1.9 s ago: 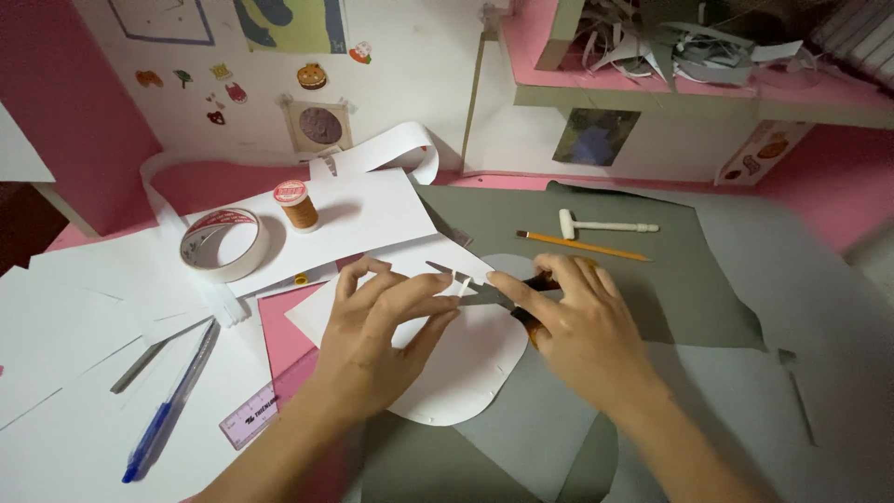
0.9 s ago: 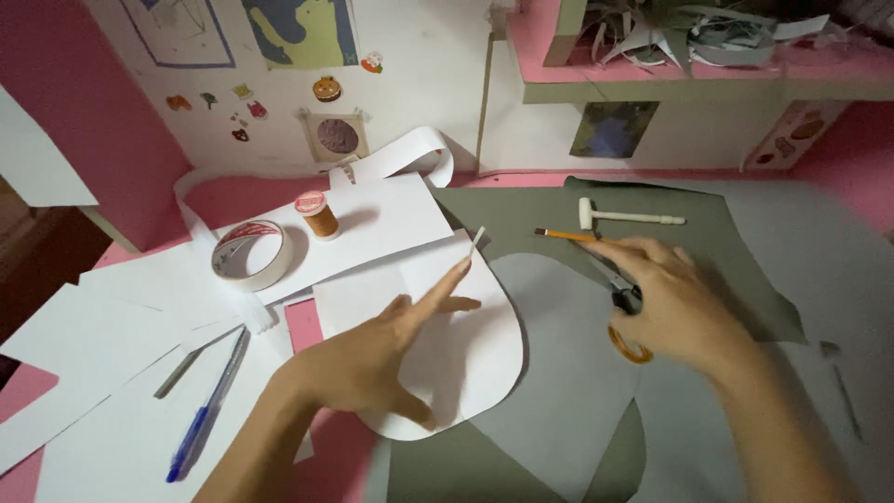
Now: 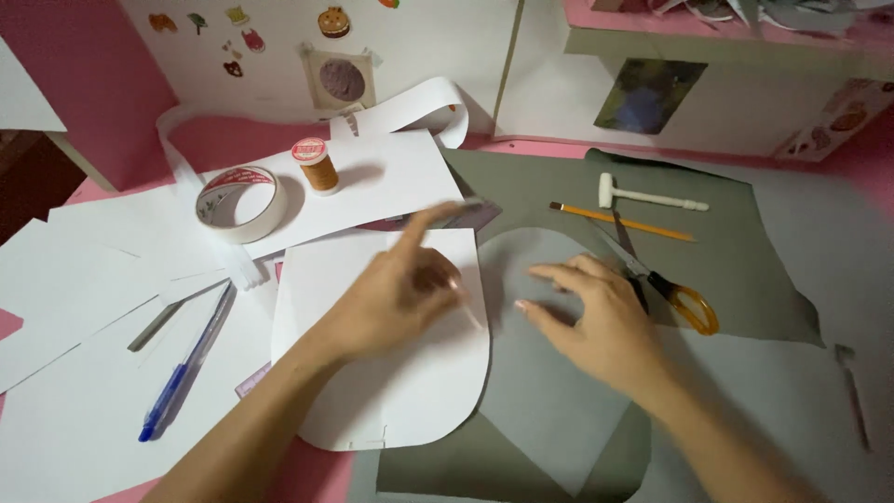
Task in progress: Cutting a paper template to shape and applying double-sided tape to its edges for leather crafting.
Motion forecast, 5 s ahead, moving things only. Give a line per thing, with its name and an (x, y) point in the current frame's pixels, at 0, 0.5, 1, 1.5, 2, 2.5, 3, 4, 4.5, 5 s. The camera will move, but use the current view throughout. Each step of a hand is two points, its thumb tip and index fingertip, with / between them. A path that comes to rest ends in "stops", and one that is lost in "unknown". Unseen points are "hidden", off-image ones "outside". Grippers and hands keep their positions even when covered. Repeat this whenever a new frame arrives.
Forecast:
double-sided tape strip: (467, 306) (481, 311) (482, 322) (486, 326) (487, 332) (491, 332) (491, 332) (491, 339) hidden hidden
double-sided tape strip: (471, 204) (523, 209) (523, 236) (536, 247) (537, 262) (535, 266) (529, 266) (500, 269) (496, 276) (492, 276)
left hand: (455, 297)/(467, 209) (492, 317)/(515, 217) (479, 338)/(516, 248) (497, 363)/(524, 251) (491, 372)/(528, 270) (496, 369)/(528, 274) (484, 371)/(520, 276) (486, 327)/(494, 269) (478, 330)/(486, 273) (479, 328)/(485, 275)
right hand: (525, 307)/(526, 273) (469, 373)/(546, 357) (464, 405)/(540, 355) (470, 410)/(529, 359) stops

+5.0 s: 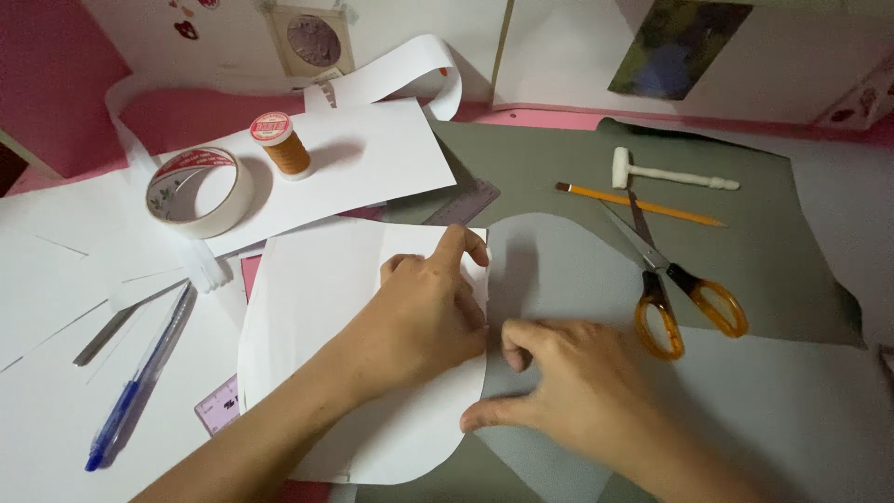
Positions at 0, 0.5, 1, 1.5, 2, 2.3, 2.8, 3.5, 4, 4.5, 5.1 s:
rounded white paper template: (363, 349) (362, 348) (363, 348) (357, 354) (356, 357) (385, 329) (397, 314) stops
double-sided tape strip: (486, 274) (481, 274) (473, 253) (460, 212) (472, 221) (467, 289) (499, 365) (505, 387) (511, 386) (516, 374) (520, 370)
left hand: (471, 335)/(478, 273) (468, 333)/(480, 276) (488, 326)/(470, 261) (467, 322)/(455, 229) (470, 314)/(464, 223) (460, 254)/(456, 273) (488, 397)/(485, 379) (487, 403)/(494, 394) (488, 405)/(495, 383) (504, 387)/(505, 383) (510, 380)/(509, 381)
right hand: (463, 428)/(529, 371) (462, 427)/(530, 371) (460, 427)/(533, 370) (482, 347)/(488, 345) (472, 378)/(485, 319) (508, 350)/(529, 277) (535, 358)/(519, 296) (547, 355)/(515, 303) (539, 358)/(515, 299) (537, 359)/(509, 303) (532, 362)/(508, 305)

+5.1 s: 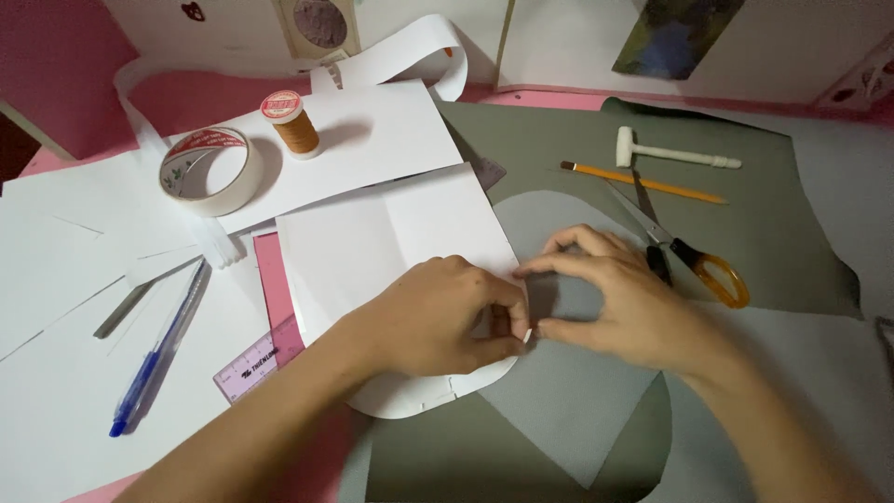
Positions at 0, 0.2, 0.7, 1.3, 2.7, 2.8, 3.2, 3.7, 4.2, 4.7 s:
rounded white paper template: (401, 284) (401, 284) (399, 284) (390, 302) (383, 308) (383, 309) (395, 322) (397, 316) (431, 280) (455, 231)
left hand: (518, 345)/(516, 347) (517, 342)/(514, 345) (518, 346)/(510, 344) (514, 323)/(516, 335) (528, 335)/(514, 303) (523, 336)/(514, 306) (464, 215)/(471, 213) (419, 221)/(386, 173) (453, 185)/(453, 156) (534, 262)/(548, 241)
right hand: (538, 332)/(514, 278) (535, 336)/(516, 279) (537, 332)/(514, 278) (540, 336)/(525, 282) (546, 324)/(523, 267) (546, 325)/(523, 267) (542, 319)/(520, 272) (517, 341)/(518, 280) (559, 264)/(547, 254) (558, 280)/(555, 255)

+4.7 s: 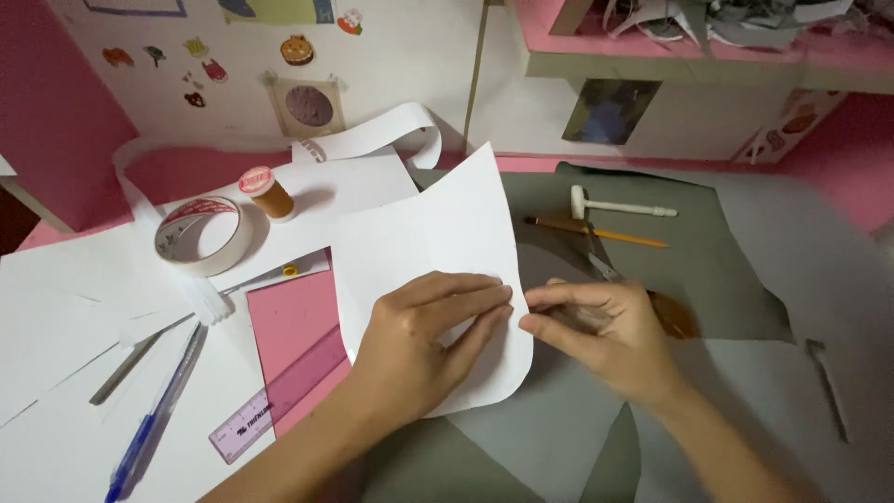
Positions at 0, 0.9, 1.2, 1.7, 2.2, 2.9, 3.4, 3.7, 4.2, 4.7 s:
rounded white paper template: (433, 286) (447, 296) (443, 297) (432, 329) (423, 365) (419, 377) (412, 385) (422, 387) (420, 377) (420, 385)
left hand: (500, 311)/(510, 293) (499, 316)/(515, 312) (502, 313)/(515, 309) (329, 220)/(325, 234) (428, 244)/(406, 220) (423, 256)/(410, 257) (433, 256)/(418, 264) (456, 277)/(432, 236) (491, 313)/(503, 303) (490, 320)/(503, 304)
right hand: (524, 324)/(521, 302) (511, 330)/(510, 329) (512, 330)/(510, 327) (531, 339)/(538, 314) (517, 365)/(488, 303) (518, 330)/(507, 275) (472, 372)/(500, 266) (517, 310)/(506, 301) (522, 310)/(514, 305) (513, 320)/(509, 320)

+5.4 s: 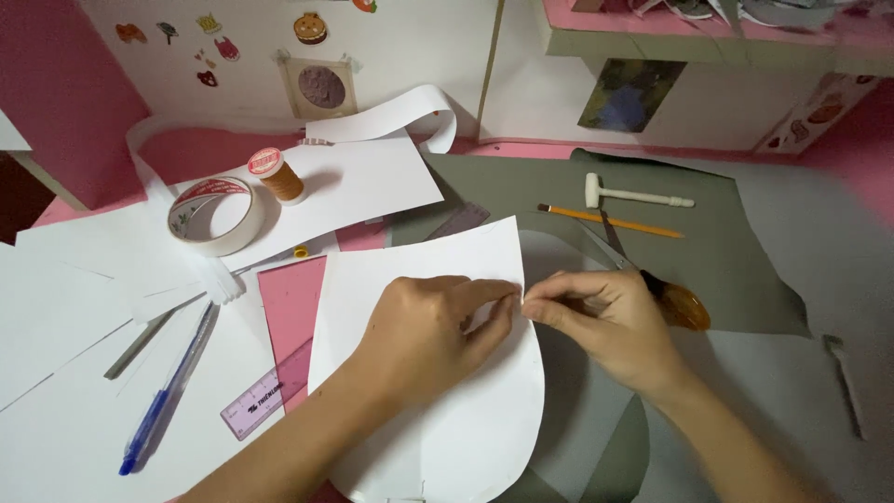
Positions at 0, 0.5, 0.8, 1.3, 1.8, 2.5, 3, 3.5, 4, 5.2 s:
white tape backing strips: hidden hidden hidden (334, 247) (430, 246) (459, 300) (465, 288) (471, 277) (478, 265) hidden
left hand: (506, 302)/(511, 293) (509, 303)/(515, 293) (504, 302)/(510, 294) (326, 181)/(319, 220) (454, 254)/(456, 243) (483, 294)/(495, 274) (508, 297)/(518, 288) (504, 299)/(511, 290) (460, 251)/(478, 249) (420, 230)/(418, 237)
right hand: (525, 307)/(517, 305) (533, 299)/(523, 295) (524, 304)/(519, 299) (524, 308)/(518, 304) (529, 310)/(527, 304) (524, 303)/(514, 289) (535, 306)/(518, 299) (531, 296)/(512, 294) (532, 298)/(524, 288) (549, 309)/(545, 267)

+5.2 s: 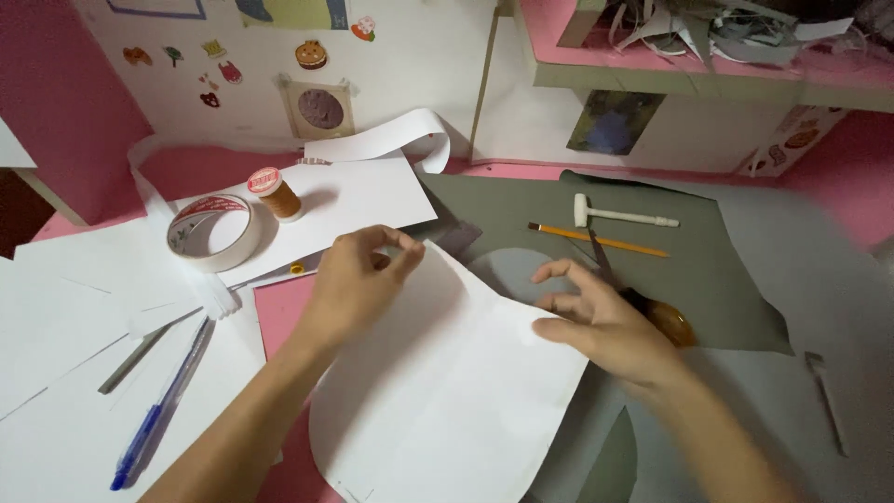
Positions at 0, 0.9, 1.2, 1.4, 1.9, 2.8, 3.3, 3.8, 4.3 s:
rounded white paper template: (437, 380) (460, 397) (455, 402) (453, 403) (448, 406) (436, 407) (448, 403) (433, 410) (429, 418)
white tape backing strips: hidden hidden hidden hidden hidden hidden (332, 290) (367, 284) hidden
left hand: (416, 248)/(414, 255) (497, 308)/(503, 301) (500, 323)/(516, 305) (492, 324)/(511, 305) (497, 331)/(507, 309) (487, 318)/(491, 313) (332, 206)/(321, 249) (361, 200)/(419, 219) (472, 296)/(475, 304)
right hand: (541, 326)/(537, 285) (532, 322)/(517, 312) (528, 327)/(512, 318) (531, 330)/(513, 323) (530, 333)/(513, 326) (519, 336)/(509, 325) (528, 337)/(510, 307) (525, 363)/(494, 330) (498, 337)/(489, 306)

